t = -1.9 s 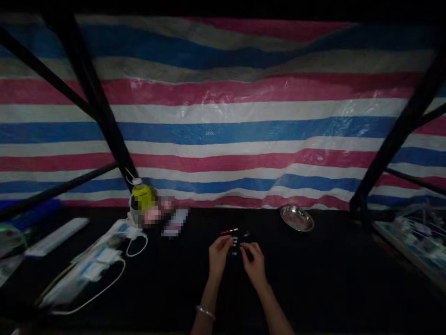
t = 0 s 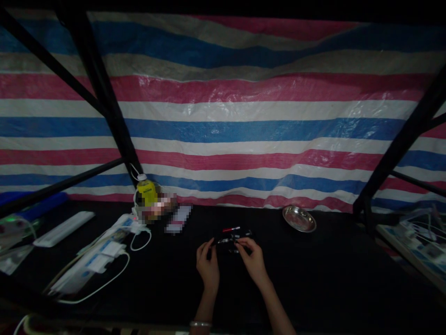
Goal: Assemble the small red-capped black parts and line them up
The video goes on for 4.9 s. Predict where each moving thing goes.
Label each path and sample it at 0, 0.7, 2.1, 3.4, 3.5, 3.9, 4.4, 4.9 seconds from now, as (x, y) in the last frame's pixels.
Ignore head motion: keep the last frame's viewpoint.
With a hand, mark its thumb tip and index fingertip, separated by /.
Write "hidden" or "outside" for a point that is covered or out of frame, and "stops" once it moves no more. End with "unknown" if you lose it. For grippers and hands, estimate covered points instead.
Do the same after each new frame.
black pen: (225, 241) (230, 239) (229, 243) (234, 246) stops
left hand: (213, 246)/(213, 239) (221, 245)/(221, 240) (220, 237)/(220, 237) (229, 247)/(229, 242) (231, 248)/(232, 245) (230, 243)/(232, 242) (248, 250)/(249, 245) (244, 245)/(248, 240)
right hand: (238, 244)/(237, 242) (240, 239)/(236, 237) (236, 243)/(234, 240) (249, 248)/(244, 243) (253, 247)/(249, 242) (257, 241)/(256, 238) (258, 235)/(256, 236) (256, 236)/(254, 227)

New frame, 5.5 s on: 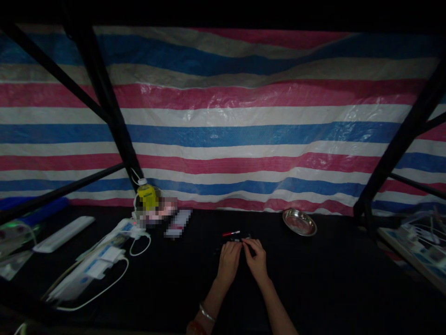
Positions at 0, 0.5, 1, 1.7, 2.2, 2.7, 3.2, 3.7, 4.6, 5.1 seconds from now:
left hand: (239, 249)/(244, 245) (239, 250)/(244, 243) (242, 252)/(246, 249) (241, 250)/(243, 249) (228, 241)/(223, 236) (225, 243)/(226, 233) (235, 246)/(239, 238) (239, 248)/(241, 243) (219, 236)/(220, 241) (220, 236)/(220, 240)
right hand: (246, 245)/(241, 241) (245, 244)/(244, 237) (246, 241)/(247, 239) (243, 244)/(243, 241) (245, 241)/(245, 238) (245, 242)/(246, 236) (248, 245)/(250, 237) (247, 245)/(248, 239) (241, 244)/(242, 241) (241, 243)/(240, 241)

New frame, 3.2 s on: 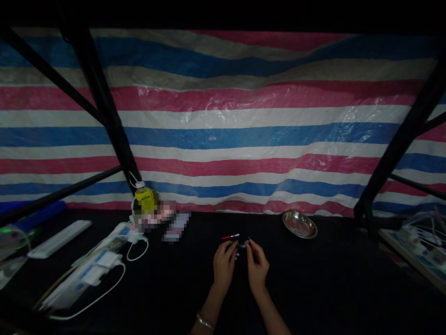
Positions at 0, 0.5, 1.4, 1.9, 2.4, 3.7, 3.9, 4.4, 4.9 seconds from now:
left hand: (235, 250)/(238, 242) (239, 252)/(241, 247) (218, 239)/(220, 245) (219, 239)/(219, 244) (218, 241)/(217, 245) (247, 252)/(251, 245) (247, 252)/(251, 244) (245, 253)/(250, 244) (245, 252)/(251, 249)
right hand: (248, 249)/(250, 241) (247, 249)/(248, 242) (241, 247)/(241, 245) (241, 247)/(240, 244) (242, 249)/(239, 246) (253, 251)/(245, 242) (253, 251)/(245, 243) (254, 253)/(247, 245) (255, 250)/(251, 246)

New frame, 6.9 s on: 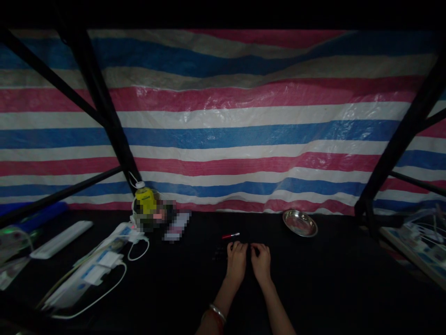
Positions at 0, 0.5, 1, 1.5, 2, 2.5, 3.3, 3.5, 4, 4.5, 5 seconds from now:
left hand: (244, 250)/(248, 245) (242, 247)/(247, 240) (241, 248)/(247, 241) (243, 248)/(247, 242) (244, 248)/(248, 242) (244, 249)/(249, 243) (244, 249)/(248, 243) (245, 249)/(249, 243) (231, 245)/(233, 237) (225, 242)/(219, 237) (226, 242)/(219, 238)
right hand: (254, 247)/(250, 245) (253, 242)/(250, 242) (252, 242)/(249, 241) (254, 240)/(251, 241) (255, 240)/(251, 240) (251, 241)/(249, 240) (248, 244)/(248, 239) (248, 244)/(248, 239) (249, 242)/(250, 237) (245, 242)/(245, 236) (242, 242)/(240, 237)

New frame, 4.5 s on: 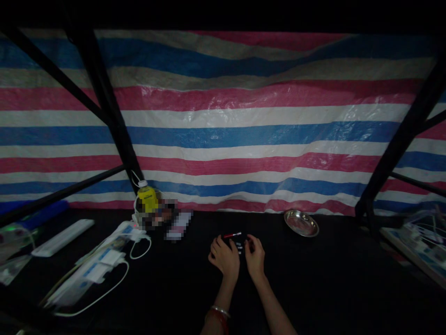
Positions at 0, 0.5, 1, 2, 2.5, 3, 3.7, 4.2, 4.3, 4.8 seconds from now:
left hand: (227, 242)/(221, 237) (228, 242)/(221, 238) (227, 242)/(223, 236) (231, 244)/(234, 237) (233, 243)/(235, 236) (232, 243)/(232, 236) (232, 244)/(233, 237) (227, 241)/(231, 242) (226, 241)/(231, 242) (219, 235)/(224, 238)

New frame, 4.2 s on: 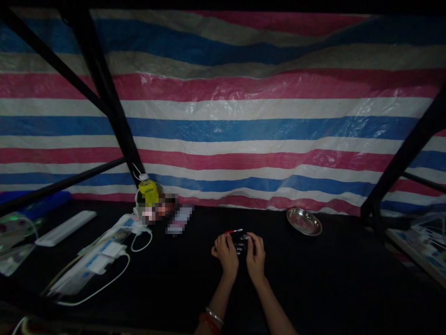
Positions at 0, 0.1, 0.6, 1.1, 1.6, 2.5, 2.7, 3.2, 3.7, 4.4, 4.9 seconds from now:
red pen cap: hidden hidden hidden hidden hidden (263, 252) (258, 250) (254, 250) (253, 248) stops
left hand: (227, 237)/(232, 238) (227, 237)/(232, 238) (220, 230)/(224, 233) (220, 231)/(220, 236) (229, 234)/(229, 232) (246, 251)/(247, 245) (245, 249)/(248, 244) (251, 248)/(251, 247) (250, 246)/(251, 247) (250, 246)/(251, 252) (250, 246)/(252, 257)
right hand: (251, 241)/(248, 235) (252, 241)/(248, 234) (242, 238)/(241, 237) (240, 238)/(240, 237) (258, 245)/(258, 238) (265, 253)/(263, 251) (263, 253)/(261, 251) (258, 254)/(255, 251) (257, 254)/(255, 249) (258, 256)/(254, 250) (254, 257)/(250, 247)

